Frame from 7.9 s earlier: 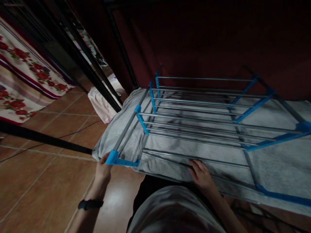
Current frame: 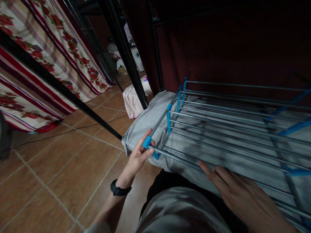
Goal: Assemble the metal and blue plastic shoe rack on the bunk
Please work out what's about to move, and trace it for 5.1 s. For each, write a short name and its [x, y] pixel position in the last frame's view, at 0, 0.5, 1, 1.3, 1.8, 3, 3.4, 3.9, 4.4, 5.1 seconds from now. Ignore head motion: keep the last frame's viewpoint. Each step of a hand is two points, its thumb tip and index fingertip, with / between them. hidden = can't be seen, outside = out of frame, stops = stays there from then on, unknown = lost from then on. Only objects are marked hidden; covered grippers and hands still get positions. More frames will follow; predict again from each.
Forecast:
metal and blue plastic shoe rack: [221, 129] [223, 130] [221, 130] [222, 130] [224, 131] [230, 133] [227, 131] stops
gray metal rod: [214, 173] [215, 174] [214, 174] [214, 174] [216, 176] [246, 179] stops
gray metal rod: hidden hidden hidden hidden hidden [214, 173] [218, 177] [219, 179] stops
left hand: [153, 149]/[150, 131] [153, 150]/[149, 131] [155, 149]/[150, 132] [155, 148]/[150, 132] [156, 149]/[151, 133] [161, 152]/[160, 149] [162, 151]/[161, 148] [160, 155]/[163, 151] [163, 156]/[163, 152] [164, 156]/[164, 154]
right hand: [227, 185]/[201, 166] [226, 185]/[201, 166] [225, 184]/[201, 166] [224, 184]/[201, 166] [225, 184]/[203, 167] [230, 187]/[216, 174] [218, 182]/[213, 175] [212, 181]/[208, 175] stops

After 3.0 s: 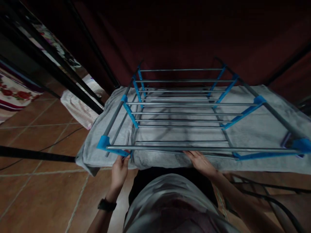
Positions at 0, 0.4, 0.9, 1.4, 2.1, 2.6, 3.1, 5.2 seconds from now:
gray metal rod: [182, 153] [184, 155] [186, 156] [186, 156] [187, 156] [188, 156] [190, 156] [182, 155]
left hand: [129, 156]/[129, 154] [130, 155]/[130, 152] [130, 159]/[132, 154] [134, 159]/[133, 155] [135, 159]/[135, 156] [135, 159]/[136, 156] [137, 159]/[137, 157] [139, 159]/[137, 155]
right hand: [194, 158]/[183, 153] [186, 159]/[181, 155] [181, 160]/[178, 156] [182, 160]/[179, 157] [182, 160]/[178, 157] [184, 161]/[181, 157] [185, 161]/[181, 157] [198, 160]/[192, 153]

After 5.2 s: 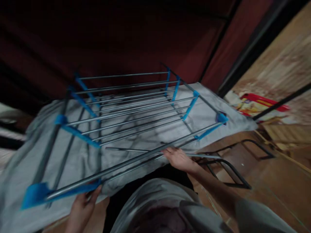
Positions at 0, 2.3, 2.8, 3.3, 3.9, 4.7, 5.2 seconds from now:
metal and blue plastic shoe rack: [141, 123] [142, 119] [142, 119] [142, 119] [142, 116] [146, 117] [147, 118]
gray metal rod: [153, 159] [151, 160] [156, 158] [154, 154] [157, 152] [153, 159] [152, 160]
right hand: [167, 157]/[162, 153] [155, 162]/[153, 158] [157, 160]/[155, 159] [155, 163]/[152, 161] [166, 172]/[161, 167] [203, 138]/[202, 134] [205, 134]/[201, 133]

